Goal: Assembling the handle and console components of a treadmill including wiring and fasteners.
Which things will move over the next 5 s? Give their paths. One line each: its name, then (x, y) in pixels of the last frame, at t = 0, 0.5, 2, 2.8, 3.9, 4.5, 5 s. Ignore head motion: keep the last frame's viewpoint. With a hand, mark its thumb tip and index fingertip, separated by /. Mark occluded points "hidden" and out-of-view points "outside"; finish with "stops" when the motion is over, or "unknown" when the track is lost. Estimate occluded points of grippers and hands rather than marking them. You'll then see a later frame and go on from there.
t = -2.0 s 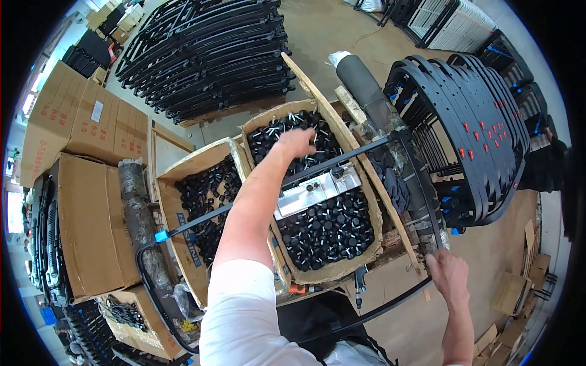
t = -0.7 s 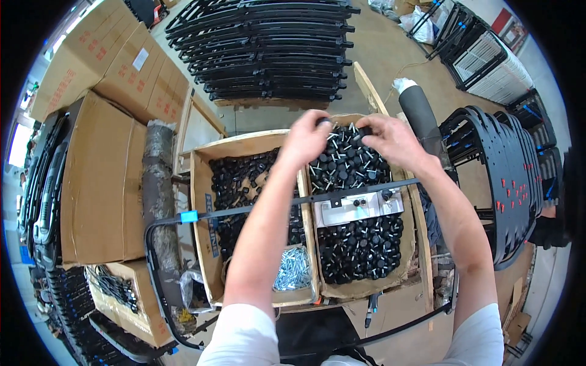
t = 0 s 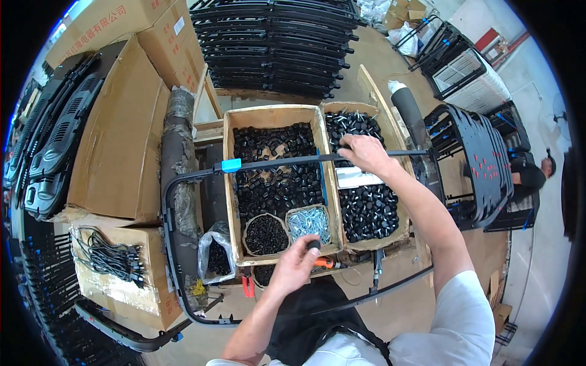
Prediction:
black threaded knob: (313, 245) (331, 296) (368, 302) (372, 295) (372, 299) (370, 299) (366, 301)
black threaded knob: (346, 147) (337, 141) (345, 139) (351, 132) (352, 139) (348, 137) (343, 138)
left hand: (316, 251)/(317, 239) (333, 301)/(332, 289) (365, 306)/(369, 299) (372, 303)/(374, 299) (367, 302)/(370, 291) (370, 302)/(370, 288) (366, 308)/(365, 293)
right hand: (343, 153)/(346, 145) (338, 141)/(348, 141) (334, 138)/(352, 139) (355, 144)/(354, 139) (340, 144)/(351, 131) (338, 144)/(346, 133) (336, 144)/(343, 131)

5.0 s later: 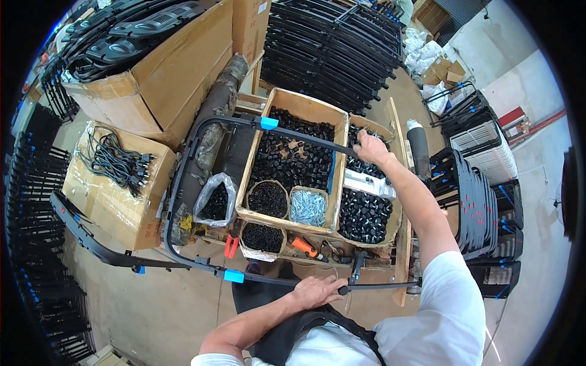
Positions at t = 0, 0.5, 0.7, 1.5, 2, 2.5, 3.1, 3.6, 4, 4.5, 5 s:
black threaded knob: (343, 290) (345, 289) (346, 290) (347, 289) (347, 290) (351, 287) (352, 279) stops
black power cord: hidden hidden hidden hidden hidden hidden hidden (116, 154) (77, 157) (196, 257) (246, 259)
left hand: (342, 298)/(344, 284) (344, 298)/(347, 279) (343, 298)/(346, 283) (343, 298)/(349, 285) (341, 298)/(350, 284) (346, 293)/(348, 283) (159, 187)/(154, 181) (124, 152)/(125, 160) (67, 146)/(74, 148) (199, 242)/(207, 248) (251, 270)/(251, 274)
right hand: (356, 146)/(364, 139) (354, 145)/(369, 146) (357, 146)/(373, 150) (378, 156)/(379, 154) (370, 152)/(371, 151) (357, 148)/(360, 144) (343, 241)/(346, 234) (346, 278)/(361, 280) (360, 288)/(365, 275) (360, 292)/(361, 287) (360, 295)/(362, 290)

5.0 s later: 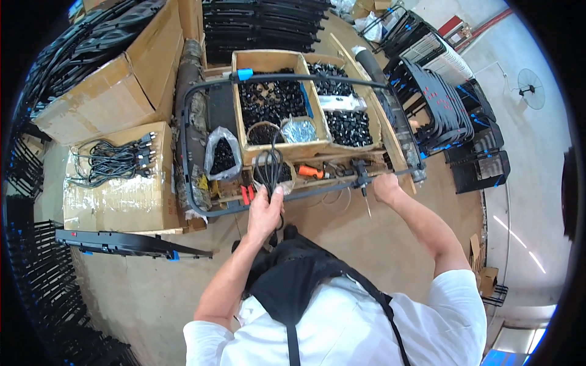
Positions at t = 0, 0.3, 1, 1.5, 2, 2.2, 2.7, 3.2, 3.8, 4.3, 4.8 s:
black power cord: (271, 183) (270, 182) (274, 184) (294, 188) (312, 209) (297, 210) (313, 219) (306, 213) (279, 222) (267, 232) (254, 239)
left hand: (280, 190)/(280, 196) (282, 191)/(281, 196) (274, 194)/(282, 203) (291, 177)/(299, 191) (319, 206)/(322, 222) (301, 224)/(300, 235) (244, 238)/(217, 218) (263, 216)/(264, 198) (226, 212)/(245, 201) (239, 218)/(250, 211) (234, 223)/(241, 222)
right hand: (375, 187)/(375, 183) (371, 187)/(371, 185) (341, 171)/(348, 170) (315, 108)/(309, 109) (341, 82)/(337, 79) (333, 80)/(327, 83) (318, 204)/(318, 225) (311, 206)/(319, 222) (287, 214)/(300, 231) (277, 229)/(290, 241) (262, 238)/(265, 243)

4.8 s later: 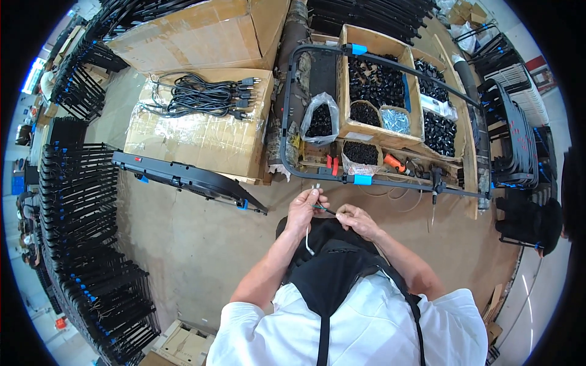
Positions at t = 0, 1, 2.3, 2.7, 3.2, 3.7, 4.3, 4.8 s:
black power cord: (330, 211) (319, 211) (312, 208) (309, 196) (309, 176) (307, 165) (311, 164) (318, 167)
left hand: (315, 191)/(322, 191) (310, 186)/(315, 191) (307, 225)/(312, 227) (300, 222)/(306, 220) (304, 206)/(309, 206) (308, 184)/(312, 186) (310, 180)/(315, 178) (318, 185)/(320, 182)
right hand: (338, 213)/(337, 219) (326, 216)/(326, 222) (325, 171)/(332, 171) (333, 137)/(329, 145) (321, 106)/(318, 115) (300, 136)/(304, 144) (330, 119)/(329, 119) (322, 131)/(325, 124)

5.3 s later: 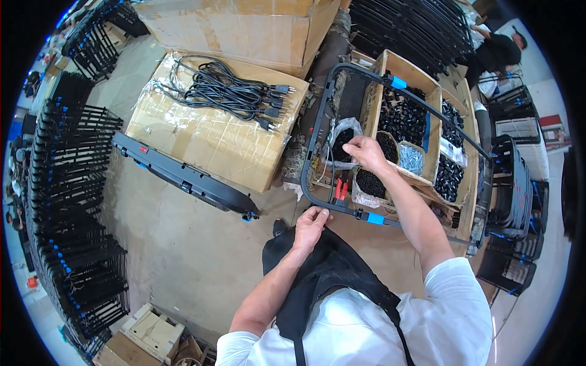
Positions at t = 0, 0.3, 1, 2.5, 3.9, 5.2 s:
black power cord: (331, 192) (330, 194) (324, 206) (314, 219) (320, 213) (316, 205)
small black strain relief clip: (345, 147) (361, 201) (321, 213) (323, 209) (313, 220) (307, 206)
red-handled pliers: (342, 187) (342, 187) (342, 187) hidden (339, 186) (321, 229)
left hand: (326, 211)/(329, 215) (323, 209)/(327, 213) (320, 206)/(318, 209) (315, 220)/(316, 219) (313, 222)/(314, 222) (309, 207)/(311, 212)
right hand: (345, 151)/(351, 150) (365, 200)/(361, 198) (324, 209)/(321, 206) (327, 216)/(325, 210) (341, 188)/(348, 188) (319, 251)/(329, 220)

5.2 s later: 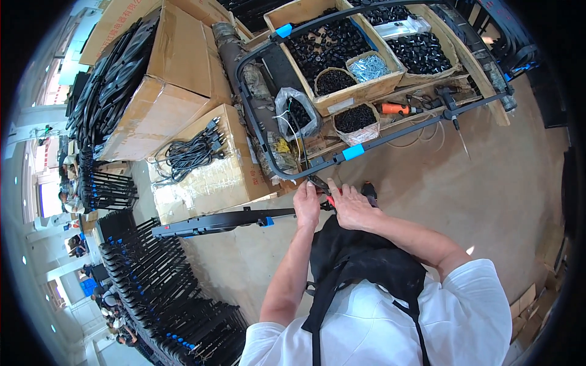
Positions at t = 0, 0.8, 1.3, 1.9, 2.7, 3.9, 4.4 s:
black power cord: (308, 178) (296, 171) (302, 178) (307, 193) (292, 158) stops
small black strain relief clip: (311, 181) (310, 174) (313, 173) (315, 170) hidden hidden hidden
red-handled pliers: (327, 193) (311, 214) (306, 214) (318, 205) (336, 144) (328, 143) (328, 143)
black plastic console panel: hidden hidden hidden hidden (88, 81) (86, 78) (144, 27)
left hand: (310, 182)/(318, 183) (307, 151)/(298, 154) (309, 144)/(304, 151) (308, 145)/(303, 152) (208, 105)/(205, 105) (71, 108)/(74, 109) (42, 79)/(51, 68)
right hand: (343, 212)/(333, 180) (333, 214)/(320, 184) (321, 209)/(319, 183) (331, 212)/(325, 184) (338, 159)/(340, 152) (402, 171)/(402, 168) (288, 22)/outside

